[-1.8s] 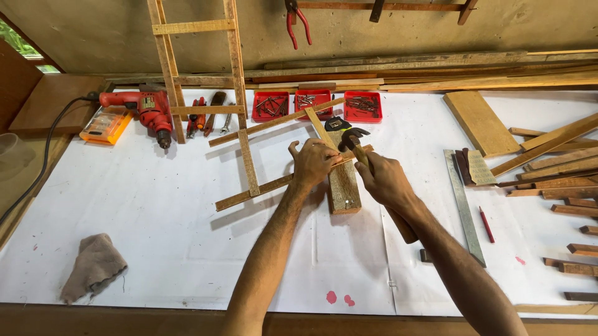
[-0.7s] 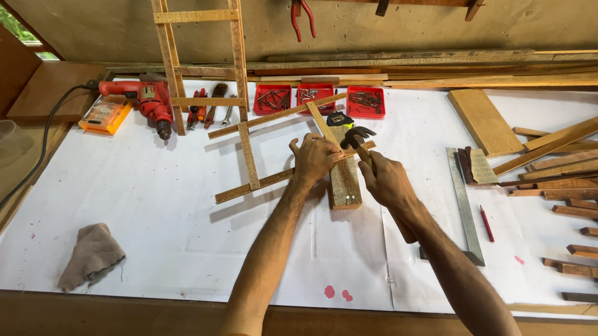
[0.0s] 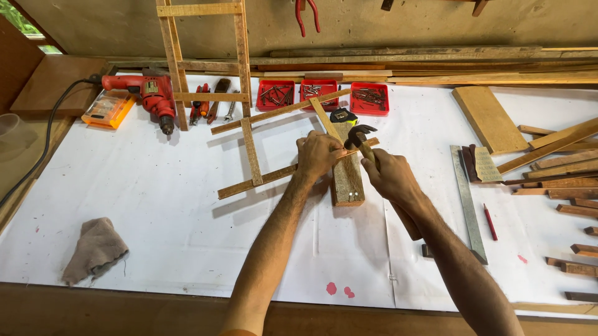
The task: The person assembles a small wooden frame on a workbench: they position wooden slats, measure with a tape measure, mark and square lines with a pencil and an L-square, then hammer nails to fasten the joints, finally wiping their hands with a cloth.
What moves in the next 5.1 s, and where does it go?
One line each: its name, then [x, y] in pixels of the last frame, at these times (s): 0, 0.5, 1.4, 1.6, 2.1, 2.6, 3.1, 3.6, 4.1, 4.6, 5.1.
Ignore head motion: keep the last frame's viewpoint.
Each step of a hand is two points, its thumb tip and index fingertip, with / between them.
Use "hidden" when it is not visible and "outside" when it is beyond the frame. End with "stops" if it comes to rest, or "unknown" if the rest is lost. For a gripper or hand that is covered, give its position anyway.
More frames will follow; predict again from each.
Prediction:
small ladder-like wooden frame: [288, 140] [284, 140] [292, 138] [295, 141] [293, 146] stops
left hand: [346, 153]/[340, 150] [332, 157]/[338, 147] [346, 157]/[348, 144] [348, 153]/[350, 141] [346, 152]/[347, 140] [347, 155]/[348, 145] [341, 156]/[343, 155] stops
right hand: [364, 159]/[371, 167] [354, 171]/[368, 163] [367, 164]/[377, 158] [367, 163]/[377, 157] [366, 161]/[374, 156] [368, 155]/[374, 140] [368, 153]/[371, 145] [366, 156]/[369, 151] stops

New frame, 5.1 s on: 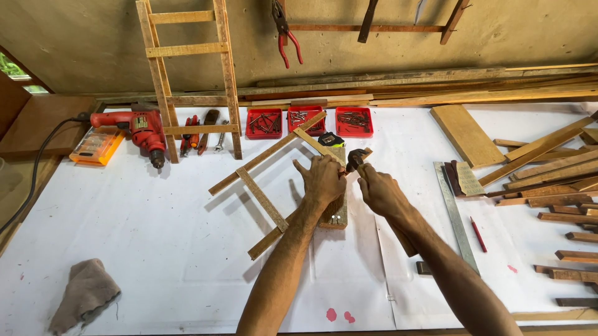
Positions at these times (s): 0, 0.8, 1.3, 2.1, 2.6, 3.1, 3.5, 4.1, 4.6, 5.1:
small ladder-like wooden frame: [290, 175] [287, 176] [289, 176] [252, 175] [219, 173] [211, 164] [198, 114] [202, 95] [194, 98] [186, 93]
claw hammer with wooden handle: [379, 197] [396, 197] [393, 194] stops
thick wooden block: [338, 198] [338, 198] [338, 198] [338, 198] [338, 198] [338, 198] [338, 198] [338, 198] [338, 198] [333, 181]
left hand: [339, 178]/[340, 178] [339, 180]/[336, 171] [342, 182]/[337, 166] [307, 164]/[294, 141] [237, 179]/[224, 160] [176, 192]/[175, 194] [161, 145]/[152, 139] [171, 128]/[158, 117] [186, 135]/[165, 118] [292, 183]/[287, 166]
right hand: [360, 177]/[362, 173] [383, 190]/[394, 175] [379, 188]/[389, 177] [294, 206]/[290, 200] [254, 191]/[254, 192] [243, 174]/[244, 168] [232, 160]/[235, 140] [233, 135]/[237, 114] [246, 138]/[254, 117] [313, 201]/[346, 162]

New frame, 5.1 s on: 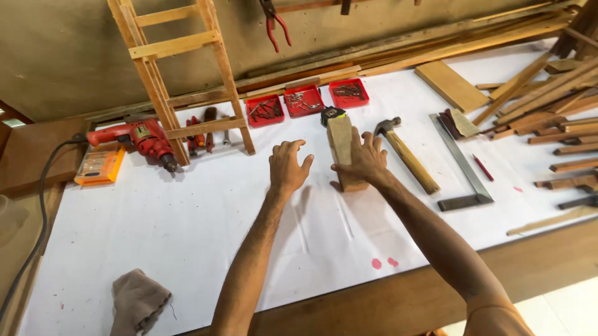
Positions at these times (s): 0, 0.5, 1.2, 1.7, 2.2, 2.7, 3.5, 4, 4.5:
claw hammer with wooden handle: [405, 152] [405, 152] [405, 152] [393, 152] [399, 148] [393, 140] [377, 148] stops
thick wooden block: [346, 149] [354, 141] [395, 98] stops
grey-brown cloth rag: [138, 301] [138, 301] [138, 301] [138, 301] [138, 301] [138, 301] [138, 301] [126, 296] [239, 193]
left hand: [311, 159]/[303, 144] [344, 164]/[336, 151] [381, 128]/[372, 116] [378, 130]/[371, 119] [374, 137]/[366, 128] [376, 136]/[366, 120] [228, 216]/[219, 212] [137, 291]/[115, 286] [230, 192]/[225, 181]
right hand: [333, 171]/[354, 129] [350, 157]/[368, 146] [392, 110]/[407, 101] [394, 106]/[409, 93] [387, 156]/[397, 150] [380, 140]/[391, 138] [264, 209]/[256, 194] [148, 288]/[139, 260] [234, 178]/[235, 174]

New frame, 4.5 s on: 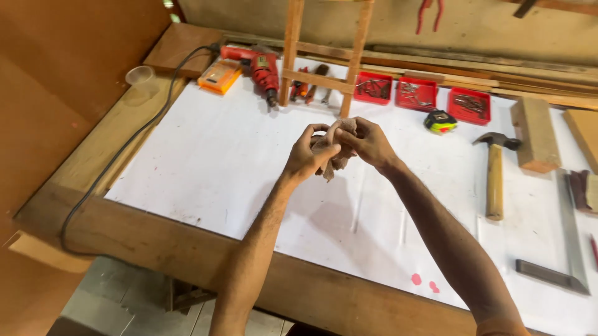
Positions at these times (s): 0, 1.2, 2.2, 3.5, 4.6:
grey-brown cloth rag: [336, 147] [374, 177] [341, 139] [258, 152] [487, 169]
left hand: [331, 142]/[329, 130] [327, 162]/[330, 154] [337, 145]/[338, 135] [235, 161]/[234, 151] [458, 159]/[463, 146]
right hand: [340, 131]/[339, 129] [356, 166]/[367, 154] [345, 124]/[342, 120] [250, 153]/[253, 142] [486, 159]/[486, 155]

